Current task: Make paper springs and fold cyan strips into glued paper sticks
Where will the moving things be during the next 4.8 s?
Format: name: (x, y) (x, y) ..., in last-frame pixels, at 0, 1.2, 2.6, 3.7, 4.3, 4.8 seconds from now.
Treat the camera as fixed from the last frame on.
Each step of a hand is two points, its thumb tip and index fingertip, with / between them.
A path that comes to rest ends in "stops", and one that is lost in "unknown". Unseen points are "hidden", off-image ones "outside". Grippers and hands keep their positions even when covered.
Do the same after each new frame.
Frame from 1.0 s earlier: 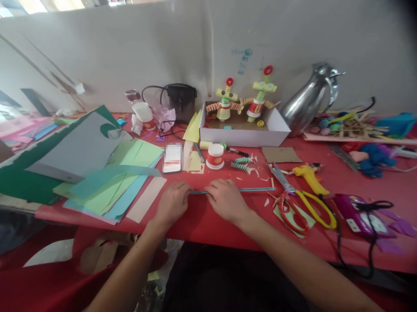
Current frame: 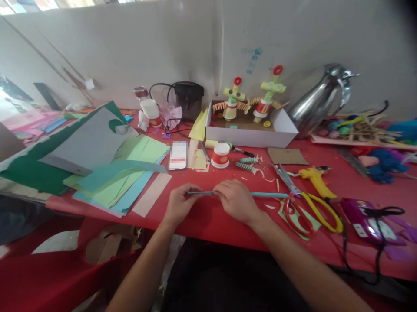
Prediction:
narrow folded cyan paper stick: (235, 194) (203, 197) (197, 197) stops
yellow hot glue gun: (315, 179) (315, 179) (361, 171) (253, 193) (262, 190) (264, 189)
left hand: (201, 193)/(201, 191) (211, 193)/(218, 190) (217, 189)/(220, 188) stops
right hand: (216, 192)/(214, 195) (241, 188)/(234, 186) (325, 171)/(322, 173) (247, 199)/(255, 217) (251, 198)/(257, 209) (252, 197)/(255, 206)

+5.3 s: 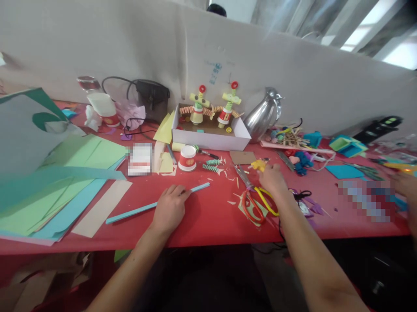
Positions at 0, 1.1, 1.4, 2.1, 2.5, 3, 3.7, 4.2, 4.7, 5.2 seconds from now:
narrow folded cyan paper stick: (162, 202) (169, 201) (168, 201) (175, 207) (180, 203) (175, 195) (186, 143) (166, 147) (189, 161) (196, 166)
left hand: (182, 197)/(191, 192) (185, 199)/(192, 197) (177, 196)/(184, 195) (181, 204)/(183, 207) (147, 202)/(151, 203) (173, 198)/(177, 193) (199, 157)/(196, 158) (174, 148)/(169, 150) (198, 161)/(193, 156) (202, 167)/(199, 160)
right hand: (261, 170)/(267, 165) (199, 196)/(195, 193) (196, 191)/(195, 191) (203, 202)/(201, 208) (210, 199)/(208, 203) (213, 187)/(212, 191) (201, 169)/(199, 169) (206, 165)/(202, 166) (206, 164)/(200, 168) (207, 165)/(204, 171)

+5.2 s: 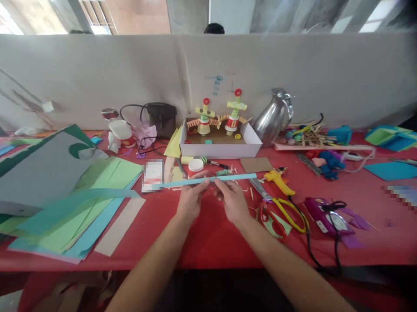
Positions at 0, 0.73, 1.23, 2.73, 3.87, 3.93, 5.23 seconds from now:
narrow folded cyan paper stick: (204, 180) (201, 179) (202, 179) (194, 208) stops
yellow hot glue gun: (278, 179) (278, 179) (278, 179) hidden (227, 213) (226, 214) (272, 181)
left hand: (210, 181)/(207, 173) (208, 180)/(205, 176) (208, 179)/(206, 175) (197, 207)/(202, 204) (196, 207)/(200, 207) (196, 207)/(200, 207) (195, 206)/(202, 203)
right hand: (215, 179)/(213, 184) (219, 176)/(218, 181) (224, 172)/(219, 180) unknown

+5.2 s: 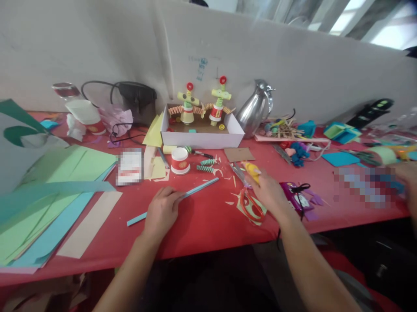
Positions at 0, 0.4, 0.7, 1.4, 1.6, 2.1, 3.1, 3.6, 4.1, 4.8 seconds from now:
narrow folded cyan paper stick: (177, 198) (178, 198) (180, 199) (180, 198) (180, 199) (184, 183) (180, 179) (188, 178) (186, 187) (188, 188)
wide cyan paper strip: (36, 195) (36, 195) (36, 195) (36, 195) (36, 195) (36, 195) (36, 195) (36, 195) (36, 195) (31, 208)
left hand: (179, 197)/(186, 194) (176, 199)/(190, 193) (176, 200)/(192, 194) (175, 201)/(190, 200) (182, 196)/(192, 194) (188, 183)/(190, 188) (175, 176)/(178, 179) (166, 180)/(170, 182) (143, 189)/(154, 188) (80, 191)/(93, 190)
right hand: (245, 178)/(251, 177) (234, 177)/(230, 169) (209, 193)/(198, 195) (202, 193)/(199, 193) (200, 193)/(200, 194) (201, 185)/(199, 189) (206, 175)/(204, 180) (216, 174)/(212, 176) (220, 182)/(219, 184) (216, 173)/(217, 177)

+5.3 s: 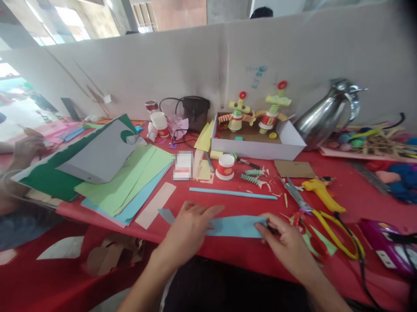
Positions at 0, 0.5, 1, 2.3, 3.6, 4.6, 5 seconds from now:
wide cyan paper strip: (218, 226) (223, 223) (221, 218) (219, 216) (221, 218) stops
left hand: (208, 221)/(221, 212) (190, 215)/(197, 208) (232, 233)/(234, 228) (198, 216)/(191, 220) (194, 229)/(213, 217) (196, 248)/(196, 221) (191, 246)/(180, 220)
right hand: (255, 226)/(255, 227) (265, 223)/(262, 219) (272, 229)/(264, 224) (250, 224)/(257, 227) (267, 237)/(254, 233) (265, 245)/(258, 225) (265, 244)/(259, 226)

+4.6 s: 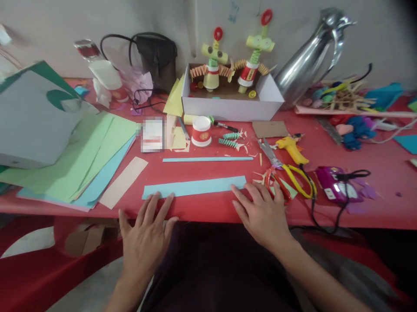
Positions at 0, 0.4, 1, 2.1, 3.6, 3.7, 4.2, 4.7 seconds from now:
left hand: (174, 217)/(169, 193) (168, 217)/(150, 195) (206, 214)/(202, 197) (195, 196)/(198, 195) (201, 181)/(198, 183) (201, 181)/(197, 182) (198, 184)/(214, 184) (197, 186)/(211, 183)
right hand: (238, 202)/(232, 186) (238, 201)/(233, 188) (230, 199)/(231, 199) (234, 194)/(227, 190) (238, 183)/(236, 186) (238, 183)/(236, 185) (242, 183)/(238, 184) (218, 206)/(216, 184)

